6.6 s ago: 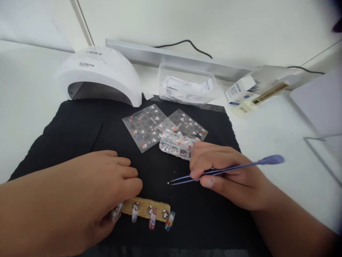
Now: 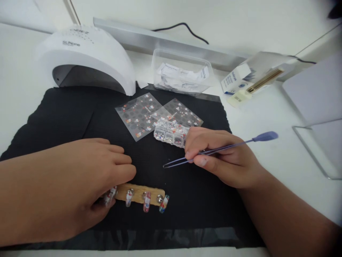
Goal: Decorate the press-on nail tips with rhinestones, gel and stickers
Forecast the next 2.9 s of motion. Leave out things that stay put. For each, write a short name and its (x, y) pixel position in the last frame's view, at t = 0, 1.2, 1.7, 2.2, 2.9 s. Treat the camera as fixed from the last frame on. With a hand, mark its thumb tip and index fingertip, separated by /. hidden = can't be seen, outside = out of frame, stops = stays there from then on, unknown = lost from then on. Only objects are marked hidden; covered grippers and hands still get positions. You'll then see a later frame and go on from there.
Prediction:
purple tweezers: (222, 148) (226, 162) (222, 160) (215, 150) (211, 150)
left hand: (111, 194)/(113, 198) (119, 186)/(117, 189) (125, 194)/(132, 188) (142, 177)/(146, 183) (139, 182)/(149, 184)
right hand: (190, 159)/(190, 166) (200, 175)/(187, 175) (196, 171)/(183, 175) (218, 141)/(202, 152) (211, 142)/(199, 152)

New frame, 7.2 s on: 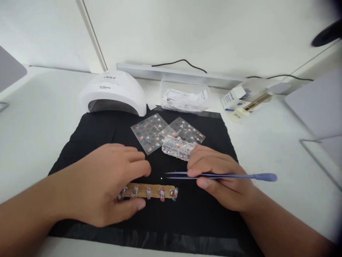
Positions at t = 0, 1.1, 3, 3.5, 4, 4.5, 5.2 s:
purple tweezers: (222, 176) (211, 177) (190, 224) (188, 224) (187, 225) stops
left hand: (138, 192)/(142, 182) (133, 197)/(136, 200) (151, 193)/(159, 184) (150, 195)/(160, 187) (153, 199)/(157, 192) (155, 202)/(156, 198) (154, 201)/(157, 199)
right hand: (196, 178)/(190, 178) (186, 182)/(181, 183) (192, 223)/(193, 225) (189, 238)/(192, 227) (189, 243)/(192, 226) (187, 243)/(191, 225) (189, 245)/(189, 234)

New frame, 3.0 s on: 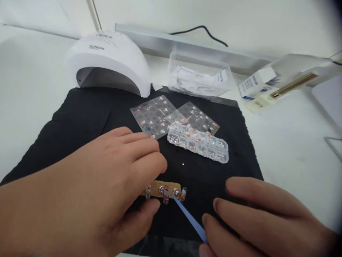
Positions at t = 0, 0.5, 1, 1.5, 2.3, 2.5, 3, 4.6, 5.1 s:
purple tweezers: (200, 230) (197, 229) (195, 230) (194, 230) (194, 231) (194, 233) (198, 236) (279, 200) (284, 189)
left hand: (152, 190)/(163, 178) (151, 191)/(163, 182) (154, 197)/(160, 188) (157, 200)/(157, 195) (156, 199)/(159, 197) (156, 201)/(160, 199) (155, 202)/(163, 200) (153, 203)/(163, 200) (150, 202)/(166, 201)
right hand: (205, 231)/(203, 230) (201, 249)/(202, 232) (200, 256)/(201, 231) outside/(200, 231) outside/(199, 243) outside/(197, 237) (221, 250)/outside (265, 216)/(263, 208) unknown

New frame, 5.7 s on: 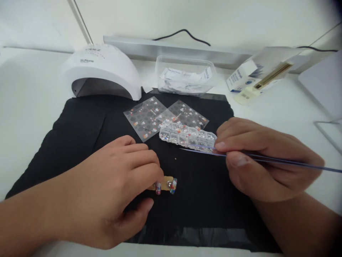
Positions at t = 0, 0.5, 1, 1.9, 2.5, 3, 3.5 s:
purple tweezers: (258, 158) (257, 159) (257, 160) (256, 159) (228, 167) (226, 163) (221, 150)
left hand: (146, 196)/(158, 192) (149, 192)/(157, 188) (152, 192)/(160, 190) (162, 191)/(162, 190) (142, 191)/(147, 178) (136, 178)/(142, 166) (113, 122)/(98, 132)
right hand: (221, 153)/(218, 154) (220, 153)/(216, 155) (219, 152)/(216, 154) (220, 152)/(216, 154) (195, 171)/(193, 175) (193, 167)/(190, 172) (201, 150)/(196, 157)

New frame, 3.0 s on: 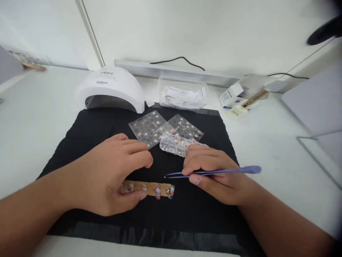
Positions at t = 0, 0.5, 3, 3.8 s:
purple tweezers: (214, 172) (211, 161) (223, 164) (236, 144)
cardboard strip with press-on nail tips: (34, 66) (34, 66) hidden (84, 121)
left hand: (139, 183)/(144, 172) (122, 134)/(110, 142) unknown
right hand: (188, 174)/(186, 179) (195, 160)/(191, 166) (200, 157)/(194, 161) (218, 138)/(204, 142)

